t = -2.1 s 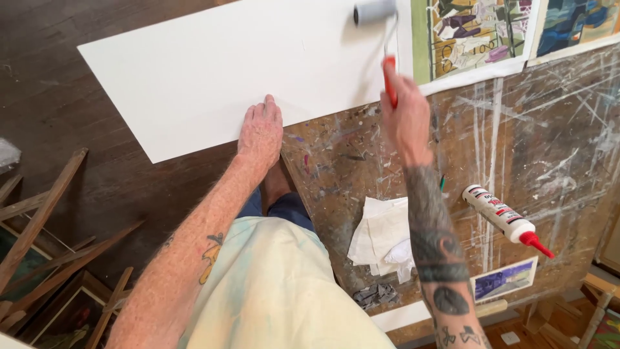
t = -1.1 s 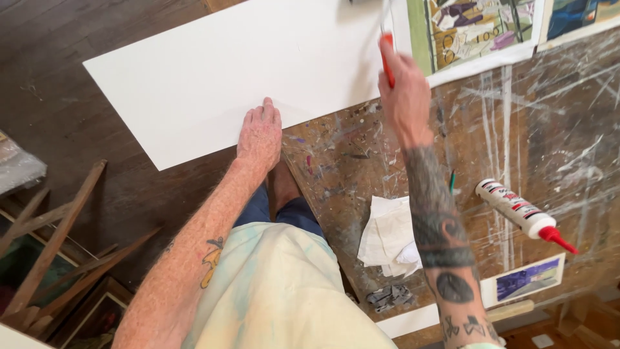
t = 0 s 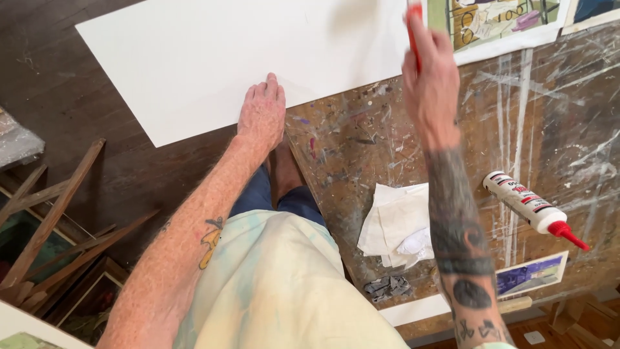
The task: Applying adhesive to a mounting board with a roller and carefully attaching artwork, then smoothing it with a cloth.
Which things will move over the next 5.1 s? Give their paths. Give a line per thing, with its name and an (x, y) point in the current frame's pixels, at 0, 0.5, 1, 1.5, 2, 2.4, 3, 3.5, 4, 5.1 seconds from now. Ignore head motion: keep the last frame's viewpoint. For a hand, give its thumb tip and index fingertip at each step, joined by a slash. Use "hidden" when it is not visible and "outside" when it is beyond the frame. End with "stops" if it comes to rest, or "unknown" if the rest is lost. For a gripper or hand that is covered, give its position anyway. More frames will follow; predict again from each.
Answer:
small paint roller with orange handle: (414, 10) (409, 114) (396, 121) (382, 129) outside (358, 118) (331, 3) (343, 119) (326, 37) (340, 79)
right hand: (415, 49)/(414, 12) (404, 144)/(406, 118) (386, 17)/outside (379, 157)/(382, 132) (368, 36)/(365, 1) (357, 148)/(356, 121) (336, 33)/outside (345, 147)/(342, 121) (334, 40)/(316, 17) (345, 105)/(340, 77)

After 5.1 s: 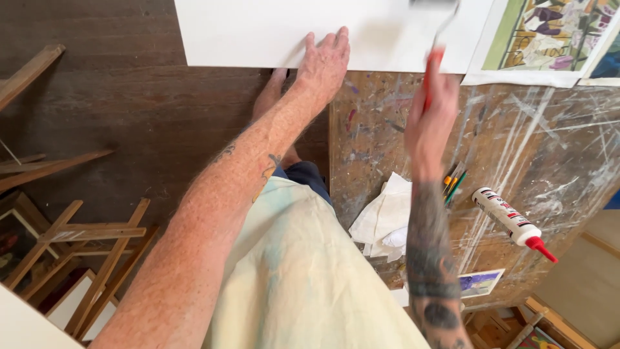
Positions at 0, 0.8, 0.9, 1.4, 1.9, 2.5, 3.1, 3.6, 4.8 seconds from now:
small paint roller with orange handle: (437, 51) (419, 2) outside (404, 115) (401, 115) outside (401, 116) (406, 91) (354, 74)
left hand: (327, 79)/(345, 39) (324, 81)/(343, 43) (325, 82)/(344, 41) (326, 80)/(345, 40) (324, 79)/(345, 41) (321, 85)/(344, 43) (322, 83)/(344, 42) (325, 84)/(342, 47) (288, 26)/(316, 24)
right hand: (427, 80)/(442, 49) (418, 21)/outside (419, 24)/outside (392, 143)/(401, 119) (392, 143)/(401, 118) (412, 23)/outside (389, 145)/(403, 121) (393, 121)/(402, 95) (321, 73)/(352, 73)

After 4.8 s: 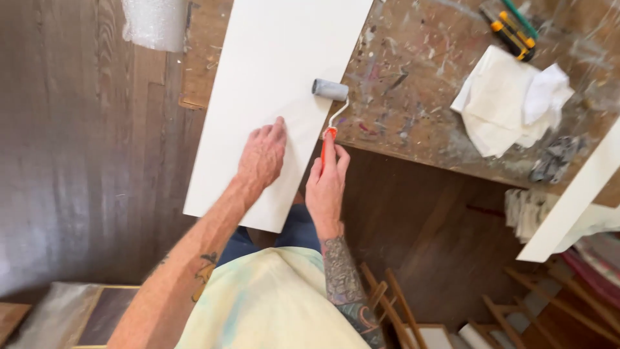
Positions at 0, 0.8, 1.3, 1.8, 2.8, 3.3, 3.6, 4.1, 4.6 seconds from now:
small paint roller with orange handle: (330, 131) (308, 141) (351, 51) (336, 55) (289, 82) (292, 10) (240, 95) (240, 49) outside
left hand: (279, 154)/(283, 130) (258, 161)/(275, 137) (256, 162)/(275, 139) (255, 162)/(274, 139) (242, 161)/(263, 137) (224, 174)/(243, 150) (222, 170)/(240, 148) (222, 168)/(239, 148) (225, 178)/(245, 150)
right hand: (319, 160)/(329, 133) (292, 166)/(308, 145) (336, 82)/(347, 54) (321, 85)/(332, 54) (275, 114)/(287, 85) (281, 44)/(290, 10) (225, 124)/(237, 94) (229, 86)/(239, 51) (227, 32)/outside

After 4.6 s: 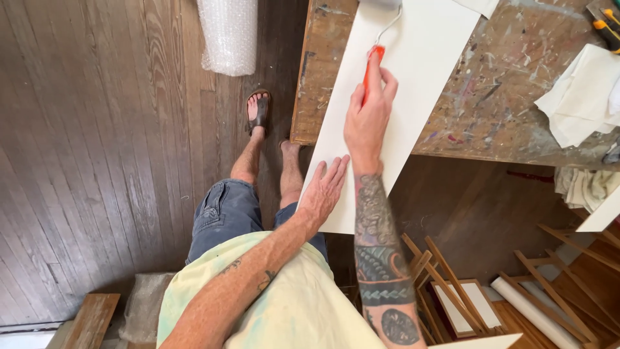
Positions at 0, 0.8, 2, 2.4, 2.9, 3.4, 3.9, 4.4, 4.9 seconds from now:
small paint roller with orange handle: (377, 49) (381, 88) (404, 114) (431, 124) (442, 82) (417, 157) (464, 107) (445, 106) (417, 153)
left hand: (330, 195)/(346, 169) (332, 188)/(344, 169) (324, 189)/(343, 168) stops
right hand: (366, 85)/(378, 52) (365, 122)/(379, 90) (388, 141)/(401, 113) (414, 151)/(430, 123) (426, 109)/(441, 82) (404, 182)/(416, 162) (446, 136)/(463, 109) (427, 133)/(443, 108) (403, 178)/(416, 156)

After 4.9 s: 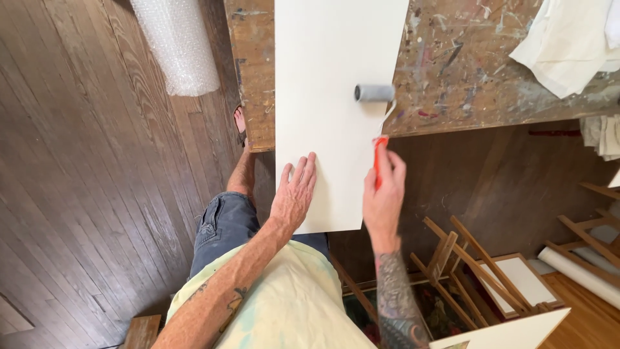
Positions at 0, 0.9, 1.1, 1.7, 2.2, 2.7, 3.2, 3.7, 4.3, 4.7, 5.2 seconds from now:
small paint roller with orange handle: (381, 141) (328, 107) (339, 36) (307, 87) (302, 141) (326, 49) (453, 189) (502, 141) (469, 104) stops
left hand: (300, 193)/(314, 167) (307, 190)/(315, 167) (309, 193)/(320, 165) (308, 194)/(316, 178) (307, 196)/(316, 173) (309, 191)/(319, 164) (467, 211)/(458, 193) (512, 159)/(528, 149) (476, 101)/(481, 99) (482, 99)/(482, 96) (479, 95)/(481, 95)
right hand: (371, 169)/(380, 144) (318, 138)/(323, 106) (328, 74)/(332, 39) (295, 121)/(300, 87) (295, 171)/(298, 142) (311, 95)/(319, 55) (446, 213)/(437, 207) (474, 242)/(466, 237) (480, 255)/(471, 250) (481, 247)/(473, 241) (480, 246)/(474, 239)

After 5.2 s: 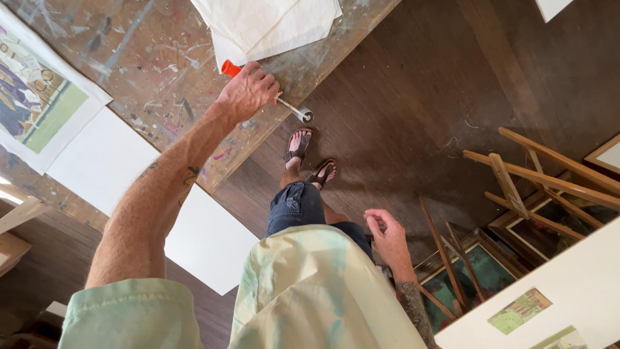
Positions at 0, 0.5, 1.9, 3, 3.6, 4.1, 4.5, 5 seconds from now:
small paint roller with orange handle: (273, 95) (268, 94) hidden hidden (315, 114) stops
small green painting: (519, 310) (519, 310) (519, 310) outside outside outside (215, 289) (170, 200)
left hand: (267, 91)/(266, 91) (267, 105)/(266, 88) (567, 311)/(567, 296) outside outside outside (182, 335)/(151, 328) (138, 228)/(126, 220)
right hand: (370, 218)/(366, 212) (387, 221)/(382, 216) (509, 340)/(494, 337) outside outside (320, 326)/(302, 322) (241, 274)/(231, 256) (183, 186)/(180, 168)

